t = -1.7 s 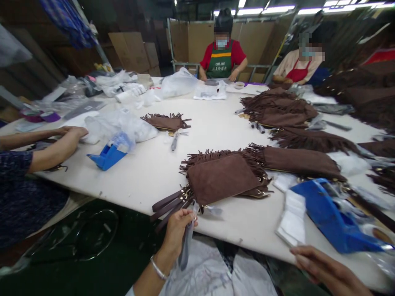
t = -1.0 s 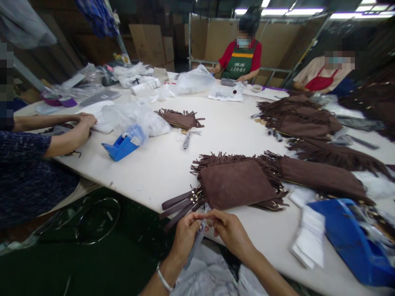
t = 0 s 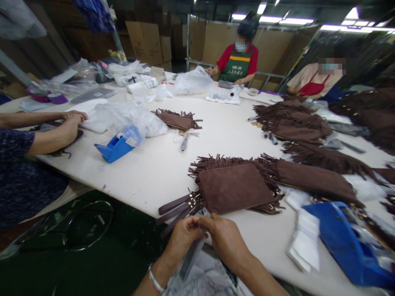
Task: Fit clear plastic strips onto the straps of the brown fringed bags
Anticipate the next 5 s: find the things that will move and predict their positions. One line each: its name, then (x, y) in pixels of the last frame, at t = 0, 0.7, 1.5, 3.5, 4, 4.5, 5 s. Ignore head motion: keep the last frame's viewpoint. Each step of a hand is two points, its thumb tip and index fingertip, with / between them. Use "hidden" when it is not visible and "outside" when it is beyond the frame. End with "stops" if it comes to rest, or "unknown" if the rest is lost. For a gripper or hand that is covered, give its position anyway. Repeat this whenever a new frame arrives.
brown fringed bag: (234, 188) (234, 187) (232, 187) (242, 187) stops
clear plastic sleeve: (192, 255) (194, 250) (201, 239) (203, 228) (198, 245) (202, 251) (198, 259)
left hand: (206, 231)/(206, 227) (207, 224)/(206, 226) (202, 223)/(204, 224) (201, 224)/(199, 221) (203, 224)/(201, 225) (206, 228)/(208, 227) (208, 232)/(208, 229)
right hand: (210, 229)/(200, 226) (212, 226)/(207, 217) (214, 226)/(210, 221) unknown

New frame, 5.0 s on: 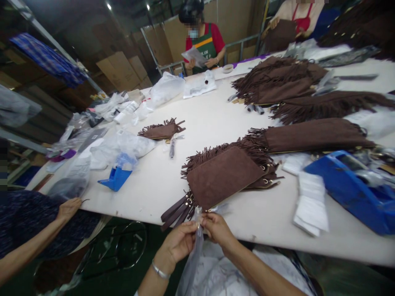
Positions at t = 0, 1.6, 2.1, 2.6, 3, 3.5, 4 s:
brown fringed bag: (224, 177) (220, 191) (247, 163) hidden hidden hidden hidden
brown fringed bag: hidden hidden hidden (231, 168) (230, 166) (222, 169) (225, 170)
left hand: (200, 227)/(201, 223) (214, 216)/(216, 222) unknown
right hand: (199, 218)/(199, 220) (228, 198)/(221, 198) (310, 159)/(295, 154) (368, 131)/(352, 123) (224, 183)/(219, 181) (223, 170)/(219, 168) (227, 182)/(216, 177)

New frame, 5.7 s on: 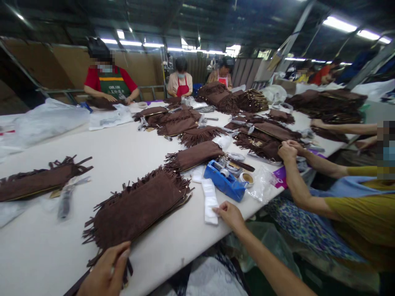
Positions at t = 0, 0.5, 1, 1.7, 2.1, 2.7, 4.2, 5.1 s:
clear plastic sleeve: hidden hidden (226, 228) (179, 264) outside outside outside outside
right hand: (216, 208)/(221, 211) (220, 209)/(223, 214) (231, 226)/(230, 232) (185, 259)/(184, 256) (139, 291)/outside (101, 280)/(116, 279) (97, 277)/(117, 277) (96, 277)/(116, 277)

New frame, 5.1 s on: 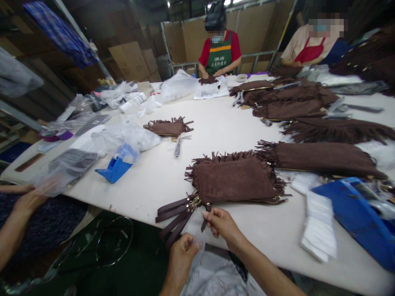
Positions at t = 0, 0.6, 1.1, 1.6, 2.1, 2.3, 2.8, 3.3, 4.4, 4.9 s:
clear plastic sleeve: (199, 246) (204, 250) (202, 250) (197, 244) (196, 233) (196, 234) (197, 235) (198, 236) (207, 235) (205, 224)
left hand: (200, 242)/(196, 248) (203, 242)/(200, 249) (203, 243)/(201, 250) (198, 241)/(197, 248) (197, 240)/(196, 243) (198, 238)/(197, 243) (198, 238)/(197, 244) (201, 239)/(199, 245) (209, 226)/(212, 233) (203, 215)/(210, 221)
right hand: (204, 211)/(211, 221) (203, 211)/(211, 221) (203, 210)/(212, 221) (205, 209)/(211, 220) (206, 209)/(211, 220) (206, 209)/(212, 220) (206, 208)/(210, 219) (207, 208)/(211, 219) (210, 207)/(211, 216) (208, 205)/(210, 211)

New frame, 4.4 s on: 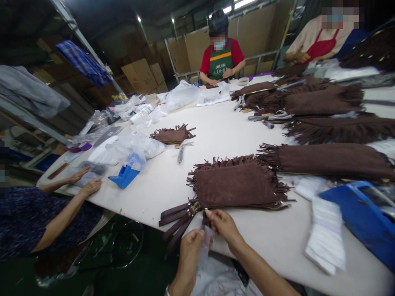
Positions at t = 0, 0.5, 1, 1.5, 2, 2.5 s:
clear plastic sleeve: (204, 239) (202, 229) (204, 221) (205, 220) (209, 223) (208, 224)
left hand: (206, 230)/(210, 238) (200, 220)/(208, 226) (203, 213)/(207, 216) (203, 210)/(206, 211) (206, 212)/(208, 210) (205, 213)/(206, 215)

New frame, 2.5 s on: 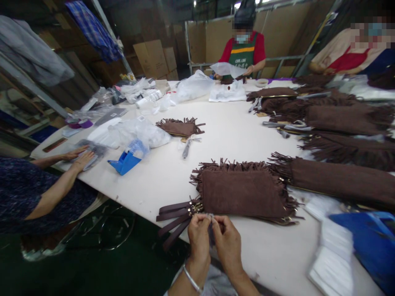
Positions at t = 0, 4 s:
right hand: (214, 221)/(213, 222) outside

